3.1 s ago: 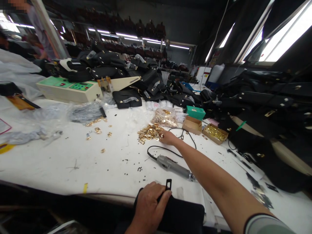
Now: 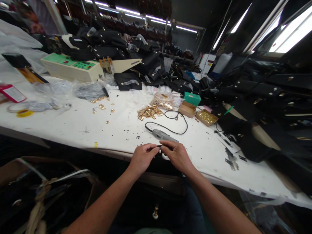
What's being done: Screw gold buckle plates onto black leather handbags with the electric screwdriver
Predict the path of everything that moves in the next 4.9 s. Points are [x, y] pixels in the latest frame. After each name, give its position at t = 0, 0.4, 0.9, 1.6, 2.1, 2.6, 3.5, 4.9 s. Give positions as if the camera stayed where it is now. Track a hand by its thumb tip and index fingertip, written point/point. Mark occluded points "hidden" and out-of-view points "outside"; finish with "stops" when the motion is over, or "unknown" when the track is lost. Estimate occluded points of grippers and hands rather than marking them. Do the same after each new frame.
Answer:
black leather handbag: [161, 179] [161, 179] [161, 179] [161, 180] [161, 180] [161, 183] [161, 197] [166, 185]
gold buckle frame plate: [160, 147] [160, 148] [160, 148] [160, 150] [160, 150] [161, 153] [162, 170] [166, 151]
left hand: [160, 148]/[161, 149] [160, 149]/[161, 149] [161, 149]/[162, 149] [161, 151]/[161, 152] [160, 151]/[160, 151] [160, 154]/[160, 153] [160, 175]/[165, 161] [161, 160]/[167, 154]
right hand: [162, 147]/[159, 142] [162, 148]/[159, 147] [163, 148]/[159, 148] [163, 150]/[159, 150] [162, 151]/[159, 149] [164, 154]/[160, 153] [169, 168]/[165, 169] [169, 149]/[167, 149]

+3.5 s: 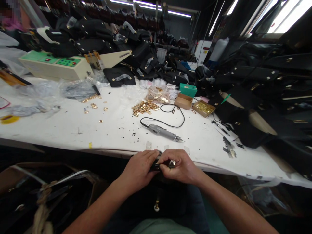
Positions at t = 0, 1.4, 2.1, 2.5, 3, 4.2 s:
black leather handbag: [158, 192] [164, 179] [162, 176] [161, 174] [162, 177] [162, 177]
gold buckle frame plate: [158, 166] [162, 145] stops
left hand: [157, 170]/[161, 156] [158, 155]/[164, 148] stops
right hand: [165, 164]/[160, 165] [166, 144]/[163, 143] [165, 144]/[163, 144] [165, 145]/[162, 143] [161, 143]/[162, 144] [165, 144]/[162, 142]

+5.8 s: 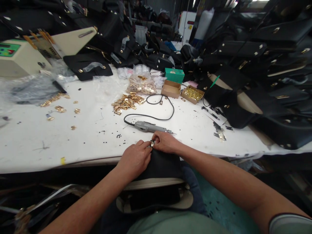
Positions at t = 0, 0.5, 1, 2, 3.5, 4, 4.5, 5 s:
black leather handbag: [156, 177] [155, 177] [156, 176] [156, 177] [156, 177] [157, 174] [160, 164] [159, 158]
right hand: [155, 145]/[153, 142] [155, 146]/[153, 142] [156, 145]/[154, 141] [155, 146]/[153, 141] [156, 146]/[154, 140] [155, 142]/[153, 142] [154, 136]/[152, 135] [160, 104]/[160, 101]

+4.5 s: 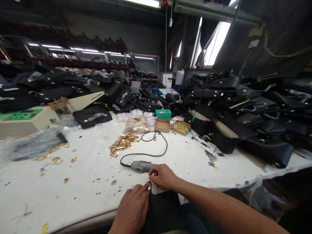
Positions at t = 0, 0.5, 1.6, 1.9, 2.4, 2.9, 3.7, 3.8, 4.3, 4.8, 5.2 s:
black leather handbag: [161, 213] [159, 204] outside outside outside outside [163, 215] [164, 211] [164, 208] [165, 205] [165, 205]
gray electric screwdriver: [145, 167] [145, 167] [145, 167] [145, 167] [145, 167] [145, 167] [147, 165] [147, 164] [166, 141] [199, 131] [198, 132]
gold buckle backing plate: [155, 138] [156, 136] [150, 187] [150, 187] [149, 186] [150, 186] [151, 183] stops
right hand: [152, 176]/[149, 176] [155, 141]/[155, 138] [151, 181]/[150, 182] [150, 183]/[150, 184] [150, 183]/[149, 186] [153, 182]/[150, 185] [152, 175]/[151, 168] [152, 174]/[152, 166] [170, 146]/[167, 146] [192, 127]/[194, 131] [191, 128]/[193, 132]

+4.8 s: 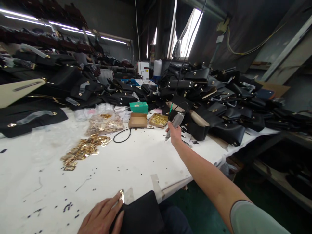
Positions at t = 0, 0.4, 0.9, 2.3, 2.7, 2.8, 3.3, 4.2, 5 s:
black leather handbag: [140, 215] [140, 216] [141, 218] outside outside outside outside outside outside
gray electric screwdriver: [175, 125] [175, 125] [174, 125] [132, 165] [132, 166] [132, 166] [134, 162] [120, 168] [118, 170]
gold buckle backing plate: [122, 196] [122, 195] [122, 196] [119, 202] stops
right hand: [168, 121]/[171, 125] [168, 122]/[170, 126] [166, 123]/[169, 127] [117, 171]/[123, 176] [117, 172]/[122, 177] [117, 172]/[121, 178] [118, 169]/[124, 175] [103, 182]/[110, 187] [98, 189]/[109, 191]

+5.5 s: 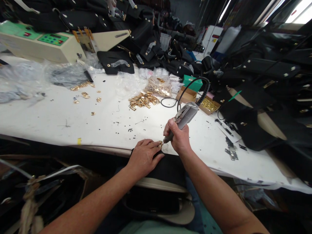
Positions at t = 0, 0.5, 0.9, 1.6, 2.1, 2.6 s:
gray electric screwdriver: [182, 119] [178, 125] stops

